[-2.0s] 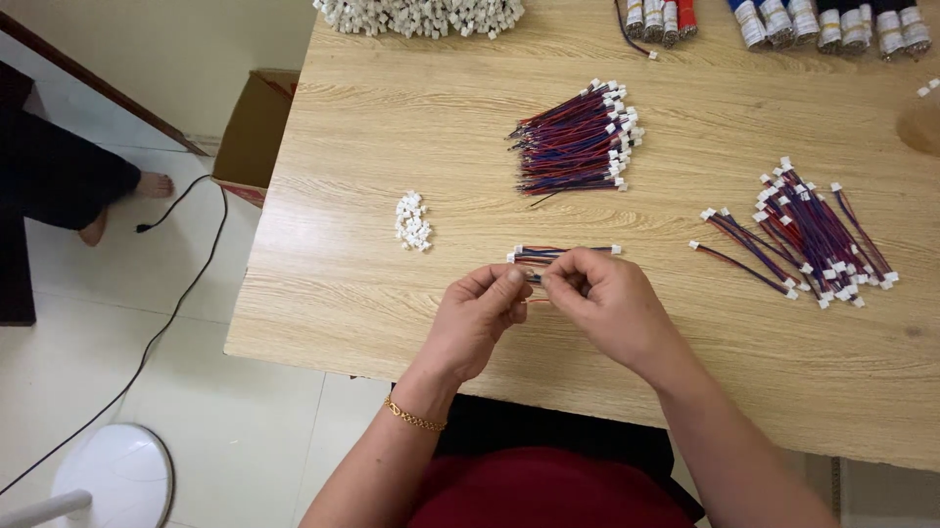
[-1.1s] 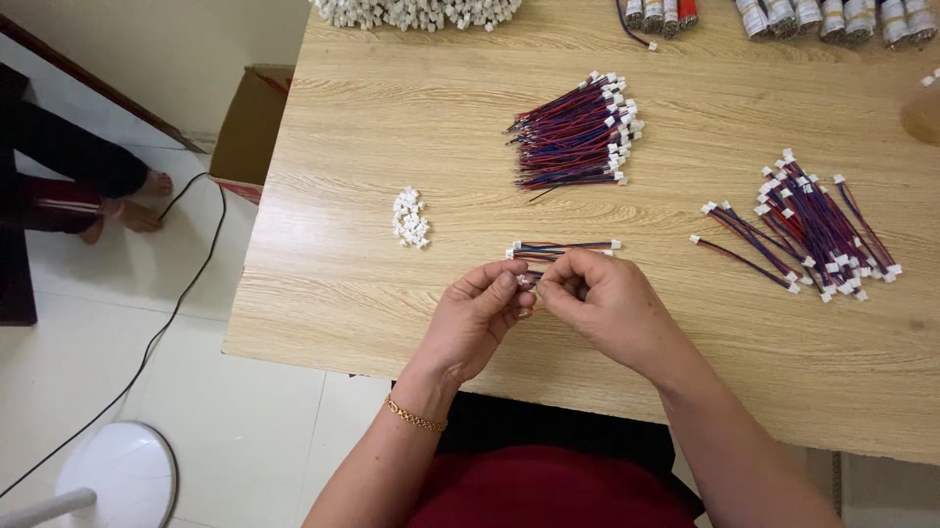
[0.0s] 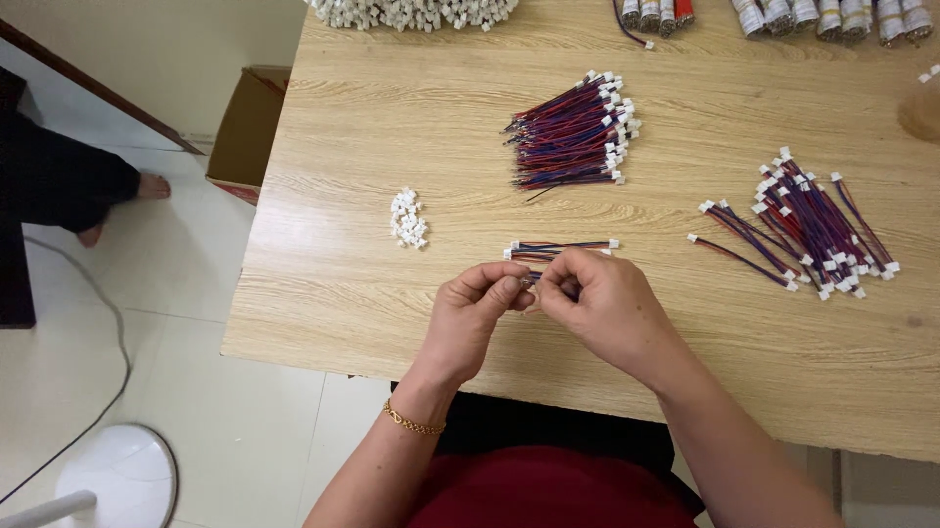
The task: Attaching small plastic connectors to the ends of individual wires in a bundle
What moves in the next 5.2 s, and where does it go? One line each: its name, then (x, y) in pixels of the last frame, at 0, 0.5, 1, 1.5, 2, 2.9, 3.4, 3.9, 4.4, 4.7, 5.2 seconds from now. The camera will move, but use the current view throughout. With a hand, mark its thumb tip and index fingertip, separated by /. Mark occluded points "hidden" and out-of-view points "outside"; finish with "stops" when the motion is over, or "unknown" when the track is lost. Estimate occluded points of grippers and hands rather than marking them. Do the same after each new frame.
red-blue-black wire lead with white plug: (558, 283) (559, 282) (558, 283) (565, 276) (562, 275) (560, 275) (564, 243) (565, 240) (565, 240) (565, 240) hidden
red-blue-black wire lead with white plug: hidden hidden hidden hidden hidden hidden (566, 183) (580, 168) (583, 174) (601, 178) (587, 232)
left hand: (514, 278)/(522, 269) (515, 277)/(522, 266) (521, 276)/(530, 268) (515, 262)/(525, 255) (513, 265)/(525, 256) (527, 264)/(534, 252) (510, 256)/(515, 244) (526, 192)/(526, 164) (580, 180)/(591, 177) (524, 206)/(532, 211) (542, 235)/(543, 241)
right hand: (540, 291)/(548, 291) (539, 289)/(546, 290) (533, 289)/(539, 290) (534, 281)/(529, 269) (539, 273)/(546, 277) (539, 264)/(545, 267) (615, 185)/(626, 172) (625, 160)/(634, 135) (602, 179)/(609, 155) (664, 177)/(674, 158) (558, 233)/(552, 231)

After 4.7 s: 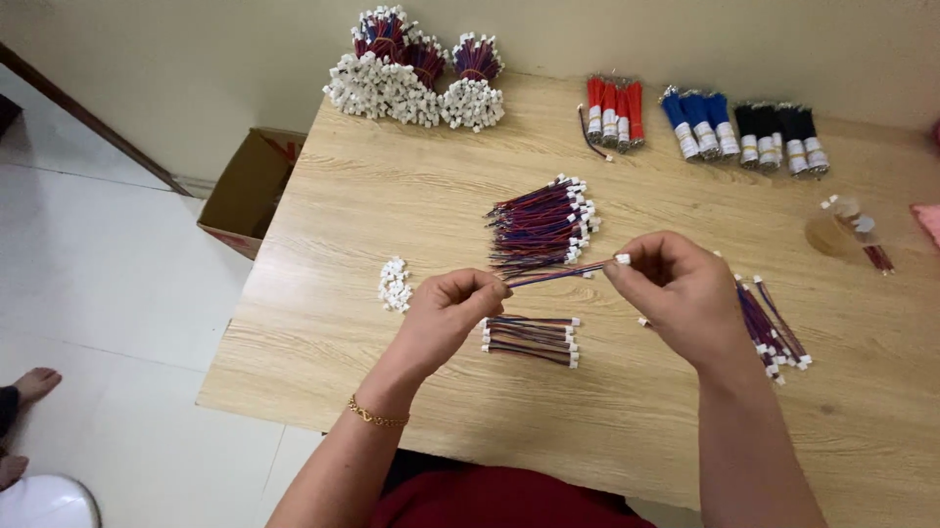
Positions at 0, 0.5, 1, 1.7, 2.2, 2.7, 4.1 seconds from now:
red-blue-black wire lead with white plug: (566, 271) (553, 317) (539, 311) (516, 335) (519, 330) (522, 326) (536, 336)
left hand: (502, 289)/(508, 293) (516, 315)/(516, 320) (493, 303)/(500, 302) (484, 335)/(484, 337) (409, 316)/(408, 305) (423, 299)/(424, 296) (489, 327)/(495, 318)
right hand: (616, 276)/(624, 261) (529, 315)/(524, 312) (525, 316)/(528, 319) (503, 337)/(499, 330) (495, 339)/(493, 341) (501, 333)/(501, 334) (513, 340)/(517, 344)

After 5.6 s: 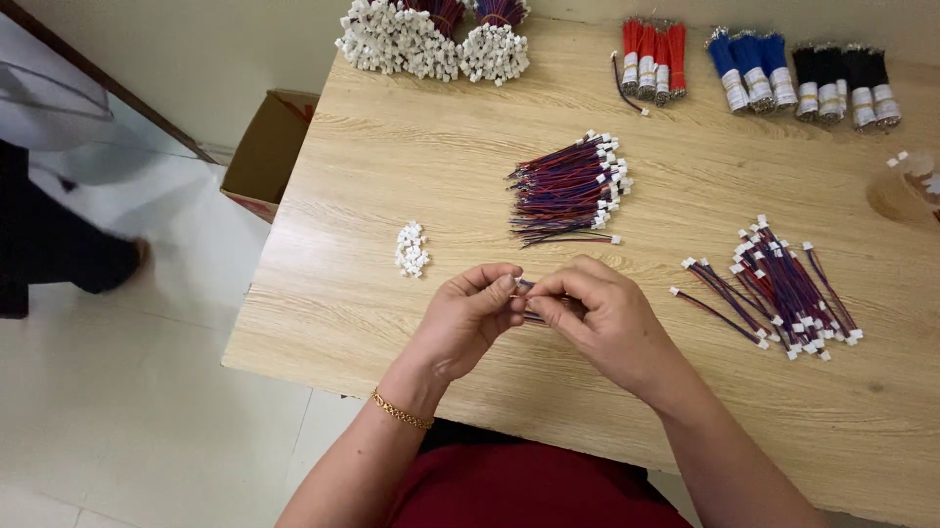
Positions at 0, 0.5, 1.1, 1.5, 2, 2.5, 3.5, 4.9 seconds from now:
red-blue-black wire lead with white plug: (573, 236) (573, 236) (573, 236) (570, 242) (584, 236) (585, 270) (562, 279) (560, 280)
left hand: (511, 279)/(519, 273) (514, 283)/(521, 278) (518, 288)/(522, 280) (503, 290)/(506, 275) (560, 260)/(561, 217) (523, 277)/(532, 281) (511, 276)/(518, 274) (508, 271)/(513, 272)
right hand: (533, 301)/(531, 295) (538, 295)/(545, 300) (528, 295)/(536, 296) (604, 255)/(617, 234) (618, 250)/(613, 234) (605, 274)/(602, 267) (550, 282)/(545, 281) (538, 275)/(533, 276)

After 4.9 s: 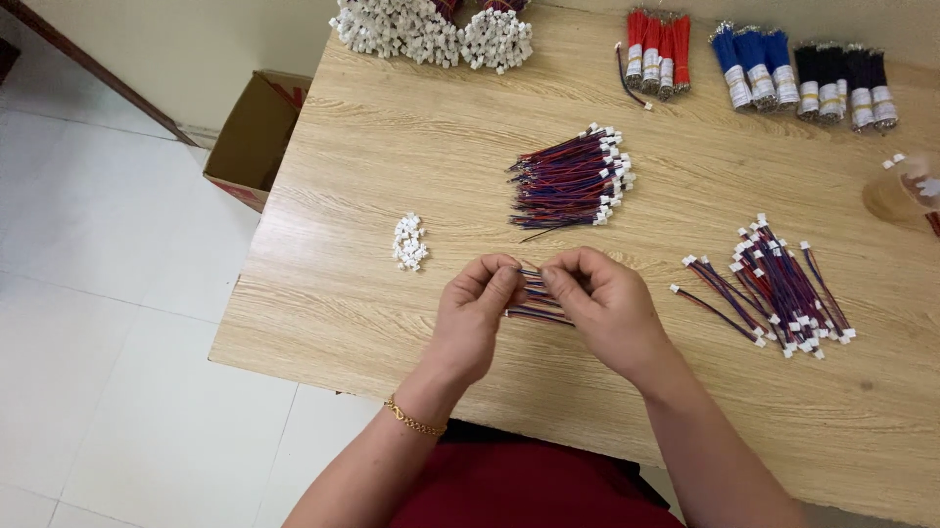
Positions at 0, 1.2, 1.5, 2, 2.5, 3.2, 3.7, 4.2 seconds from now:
red-blue-black wire lead with white plug: (567, 277) (556, 286) (559, 291) (566, 301) stops
left hand: (513, 268)/(518, 268) (425, 248)/(425, 254) (469, 259)/(471, 254) (510, 283)/(515, 272) (511, 288)/(514, 274) (514, 290)/(516, 278) (521, 293)/(520, 281) (526, 293)/(527, 282)
right hand: (546, 272)/(539, 273) (535, 291)/(533, 289) (534, 292)/(533, 296) (540, 302)/(546, 306) (541, 303)/(545, 307) (540, 303)/(547, 309) (544, 301)/(549, 307) (540, 299)/(541, 300)

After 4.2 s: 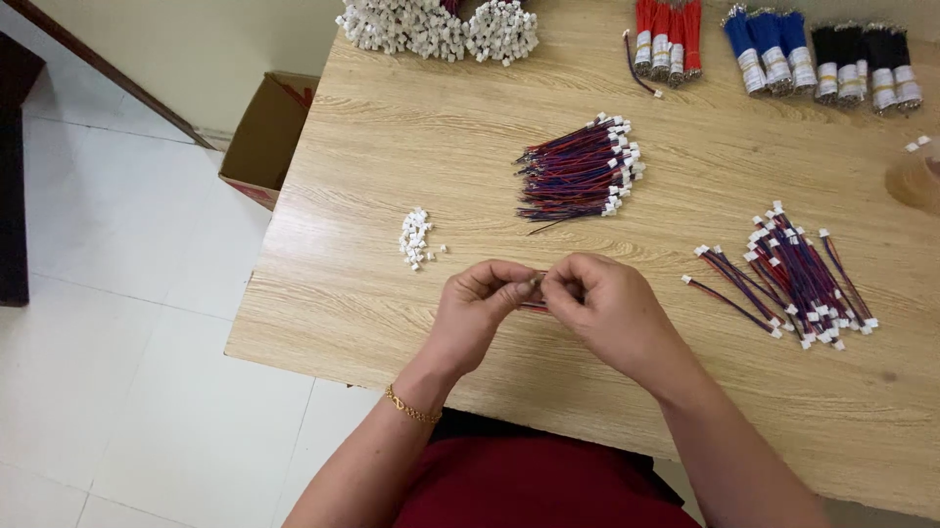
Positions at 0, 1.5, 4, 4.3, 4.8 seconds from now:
red-blue-black wire lead with white plug: hidden hidden (563, 227) (545, 262) (580, 246)
left hand: (534, 285)/(535, 273) (528, 277)/(527, 267) (586, 234)/(581, 221) (559, 258)/(566, 254) (517, 266)/(521, 267)
right hand: (548, 289)/(548, 290) (554, 280)/(560, 287) (801, 296)/(900, 373) (579, 237)/(580, 242) (633, 224)/(664, 192)

